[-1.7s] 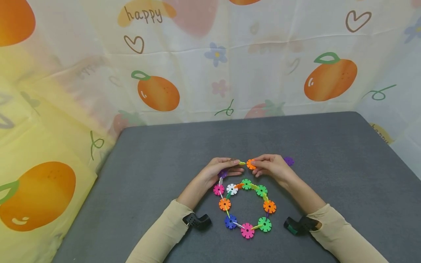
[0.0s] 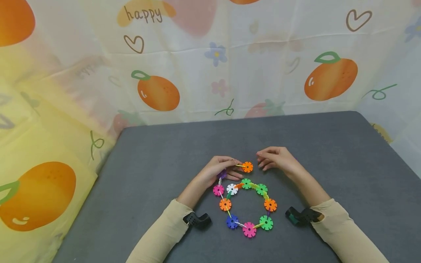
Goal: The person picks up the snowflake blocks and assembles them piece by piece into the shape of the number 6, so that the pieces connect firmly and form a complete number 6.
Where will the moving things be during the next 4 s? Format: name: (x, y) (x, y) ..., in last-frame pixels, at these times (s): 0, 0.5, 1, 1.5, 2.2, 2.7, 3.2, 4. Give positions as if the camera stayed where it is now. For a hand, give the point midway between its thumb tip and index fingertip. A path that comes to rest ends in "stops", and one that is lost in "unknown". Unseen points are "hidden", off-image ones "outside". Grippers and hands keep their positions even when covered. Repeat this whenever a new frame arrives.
orange snowflake block: (247, 167) (244, 168) (241, 168) (238, 162) (239, 159) (239, 160) (240, 163) (243, 168)
purple snowflake block: (290, 161) (289, 161) (288, 161) (258, 157) (250, 162) (250, 162) (249, 163) (251, 170)
right hand: (254, 154) (284, 153) (284, 160) (254, 157) (245, 165) (244, 164) (243, 166) (253, 171)

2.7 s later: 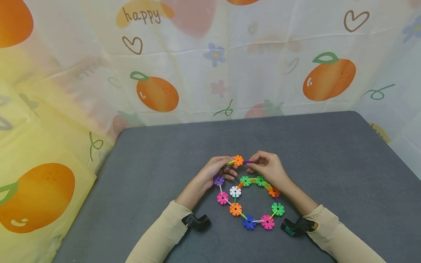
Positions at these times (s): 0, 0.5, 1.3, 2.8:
multicolored snowflake block assembly: (245, 181) (246, 182) (246, 181) (246, 173)
orange snowflake block: (238, 161) (239, 163) (242, 168) (249, 154)
purple snowflake block: (249, 162) (248, 164) (250, 171) (254, 159)
left hand: (232, 159) (232, 162) (228, 163) (233, 150)
right hand: (243, 164) (242, 166) (252, 171) (260, 183)

